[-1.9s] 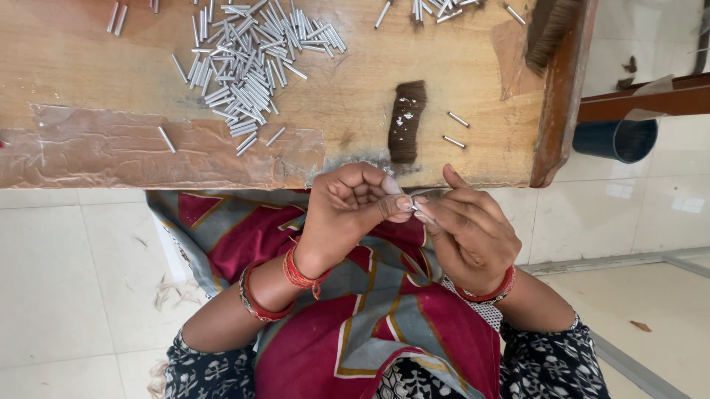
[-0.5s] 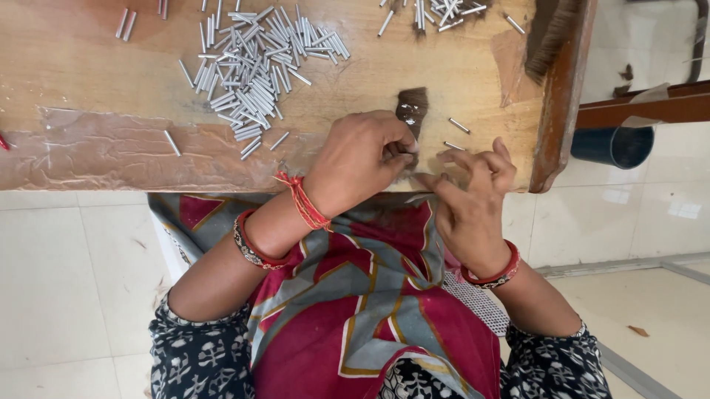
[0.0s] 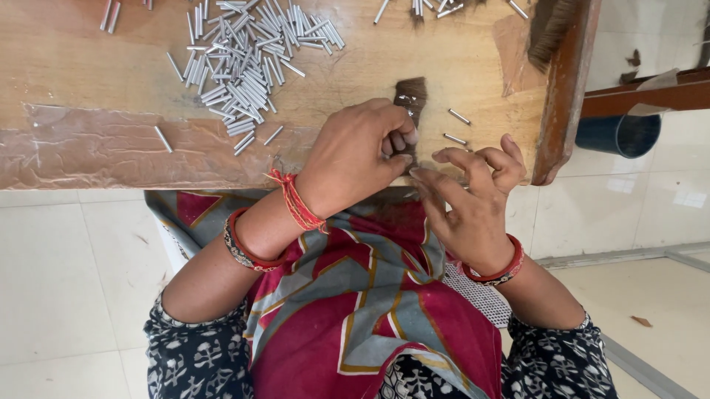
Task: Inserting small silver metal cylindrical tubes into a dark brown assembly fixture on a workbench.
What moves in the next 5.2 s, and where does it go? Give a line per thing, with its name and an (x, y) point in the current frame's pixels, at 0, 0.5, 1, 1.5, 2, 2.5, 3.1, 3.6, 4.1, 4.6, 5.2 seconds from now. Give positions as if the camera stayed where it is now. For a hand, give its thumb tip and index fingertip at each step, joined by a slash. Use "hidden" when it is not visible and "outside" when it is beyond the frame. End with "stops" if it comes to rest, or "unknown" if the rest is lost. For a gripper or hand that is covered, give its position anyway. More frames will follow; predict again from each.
small silver metal tube: (273, 135) (273, 135) (273, 135) (273, 135) (273, 135) (334, 161) (407, 192) (425, 217) (416, 201) (415, 201) (417, 208)
tuft of brown bristles: hidden hidden hidden (402, 189) (408, 202) (416, 203) (425, 203) (429, 208) hidden hidden hidden
left hand: (404, 157)/(405, 138) (408, 167)/(406, 144) (404, 155)/(394, 140) (394, 197)/(387, 184) (408, 208)/(403, 207) (321, 150)/(322, 144) (407, 198)/(414, 185) (407, 206)/(407, 199) (397, 191)/(393, 178) (400, 197)/(395, 185) (404, 202)/(397, 201)
right hand: (421, 188)/(416, 179) (421, 185)/(418, 180) (423, 187)/(409, 173) (416, 198)/(415, 192) (419, 215)/(414, 195) (440, 206)/(426, 195) (434, 212)/(432, 206) (430, 220)/(434, 212) (424, 205)/(421, 191) (421, 217)/(426, 186) (431, 215)/(422, 200)

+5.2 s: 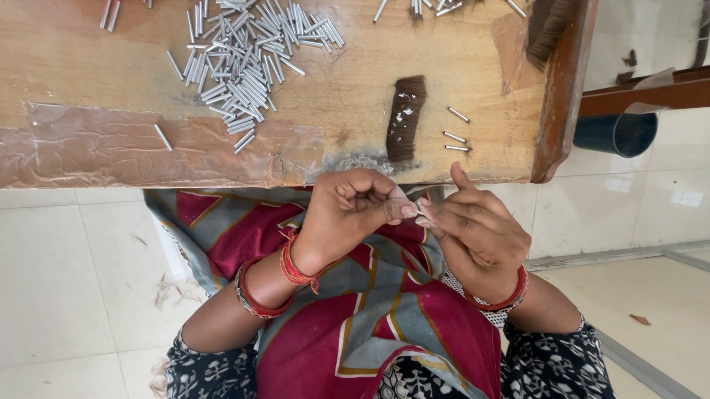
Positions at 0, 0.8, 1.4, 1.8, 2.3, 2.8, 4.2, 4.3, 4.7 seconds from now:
small silver metal tube: (418, 213) (415, 214) (450, 141) stops
left hand: (405, 206)/(398, 205) (406, 210)/(398, 211) (398, 150)/(401, 139) (399, 161)/(403, 150) (403, 161)/(405, 147) (406, 163)/(405, 144) (402, 211)/(401, 208) (402, 211)/(401, 209) (262, 143)/(252, 140)
right hand: (432, 219)/(424, 205) (432, 223)/(421, 208) (449, 189)/(426, 175) (437, 190)/(415, 183) (419, 190)/(415, 179) (416, 193)/(413, 183) (422, 213)/(411, 198) (426, 213)/(413, 200) (435, 208)/(425, 199)

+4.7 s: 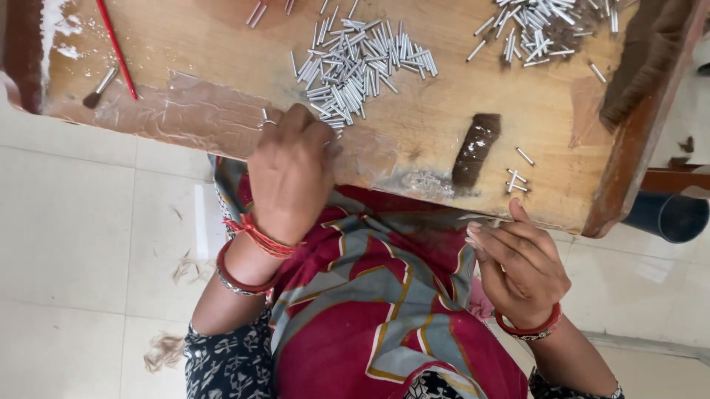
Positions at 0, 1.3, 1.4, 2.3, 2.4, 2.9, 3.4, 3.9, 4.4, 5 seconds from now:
small silver metal tube: hidden (484, 247) (480, 241) (480, 235) (481, 236) (477, 236) (520, 173) stops
left hand: (335, 149)/(329, 144) (454, 232)/(453, 223) (452, 228)/(450, 219) (454, 232)/(450, 221) (454, 233)/(450, 224) (455, 231)/(449, 224) (452, 183)/(458, 176) (457, 190)/(458, 174) (459, 197)/(457, 175) (446, 190)/(433, 180)
right hand: (480, 238)/(475, 227) (468, 248)/(475, 239) (469, 239)/(477, 230) (475, 244)/(475, 230) (478, 248)/(479, 227) (476, 245)/(470, 228) (488, 222)/(465, 207) (469, 217)/(464, 205) (468, 214)/(466, 207) (462, 218)/(459, 205)

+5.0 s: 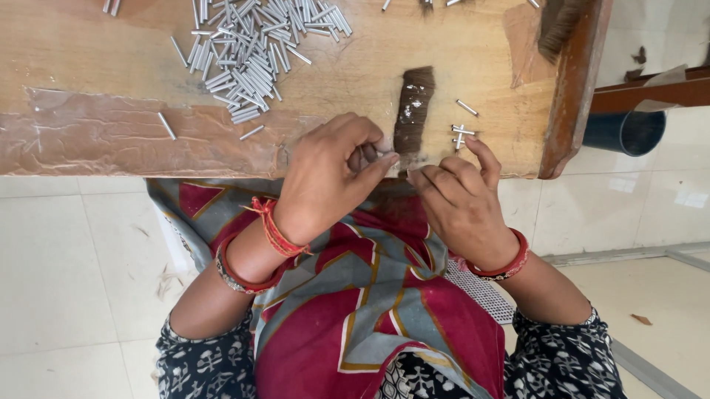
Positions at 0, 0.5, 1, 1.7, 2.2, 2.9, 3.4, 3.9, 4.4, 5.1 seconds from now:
small silver metal tube: (252, 132) (252, 132) (252, 132) (354, 181) (423, 215) (418, 200) (419, 201) (423, 210) (447, 136) (447, 136)
tuft of brown bristles: (403, 174) (408, 193) (413, 202) (422, 205) (429, 206) hidden hidden hidden hidden hidden
left hand: (393, 162)/(376, 152) (398, 199)/(394, 191) (406, 208)/(406, 207) (307, 157)/(314, 132) (409, 202)/(405, 193) (402, 193)/(397, 182) (405, 196)/(400, 188) (407, 201)/(401, 196) (404, 145)/(404, 134) (409, 156)/(406, 139)
right hand: (420, 186)/(413, 173) (420, 203)/(419, 196) (426, 213)/(418, 198) (428, 204)/(421, 196) (431, 218)/(434, 210) (424, 203)/(422, 189) (420, 215)/(431, 179) (430, 215)/(424, 199) (456, 179)/(432, 161) (425, 185)/(418, 174)

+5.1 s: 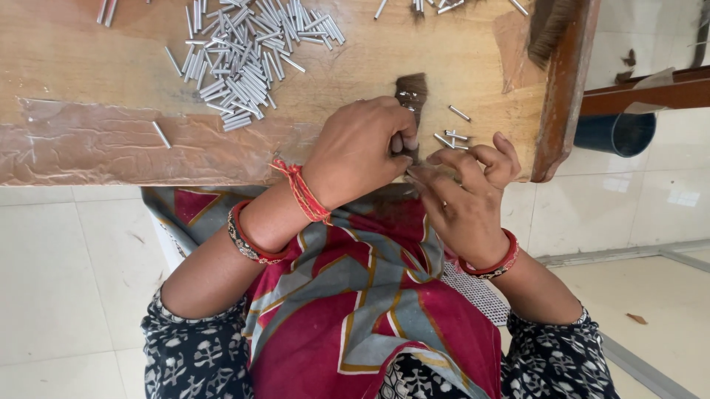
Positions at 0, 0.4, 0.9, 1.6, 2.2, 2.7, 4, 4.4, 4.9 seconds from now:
small silver metal tube: (236, 125) (236, 125) (236, 125) (236, 125) (236, 125) hidden (417, 198) (415, 205) (418, 213)
left hand: (406, 158)/(402, 142) (408, 165)/(401, 146) (404, 160)/(397, 141) (395, 199)/(391, 193) (403, 206)/(406, 205) (246, 125)/(239, 119) (399, 189)/(391, 178) (398, 201)/(391, 191) (404, 206)/(396, 198)
right hand: (421, 187)/(415, 175) (422, 183)/(416, 177) (418, 185)/(407, 167) (415, 204)/(412, 198) (428, 206)/(419, 196) (431, 201)/(423, 190) (425, 204)/(424, 189) (412, 219)/(423, 181) (426, 219)/(420, 203)

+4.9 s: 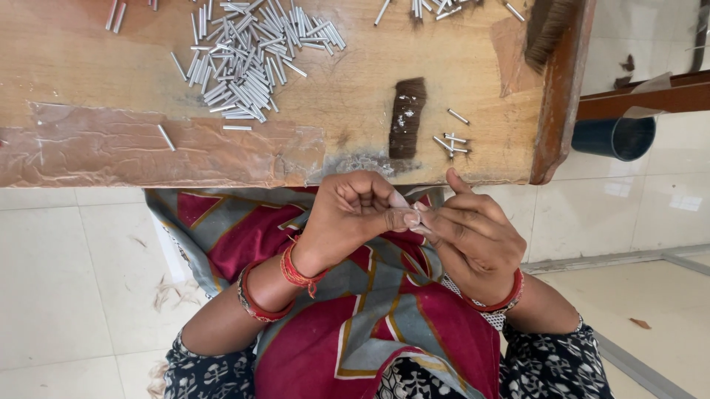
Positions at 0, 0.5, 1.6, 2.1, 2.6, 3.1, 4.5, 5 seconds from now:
small silver metal tube: (419, 222) (456, 130) stops
small silver metal tube: (236, 127) (236, 127) (236, 127) (236, 127) (236, 127) (236, 127) (421, 220) (417, 205)
tuft of brown bristles: hidden hidden hidden (403, 181) (401, 196) (406, 203) (427, 210) hidden
left hand: (404, 213)/(396, 206) (399, 189)/(397, 135) (415, 168)/(409, 145) (389, 153)/(378, 137) (394, 204)/(388, 194) (404, 213)/(403, 208) (407, 207)/(404, 199) (402, 195)/(394, 184)
right hand: (427, 226)/(421, 211) (452, 180)/(423, 162) (422, 189)/(419, 182) (425, 191)/(411, 179) (414, 206)/(412, 197) (421, 216)/(411, 199) (433, 222)/(433, 213) (427, 209)/(422, 195)

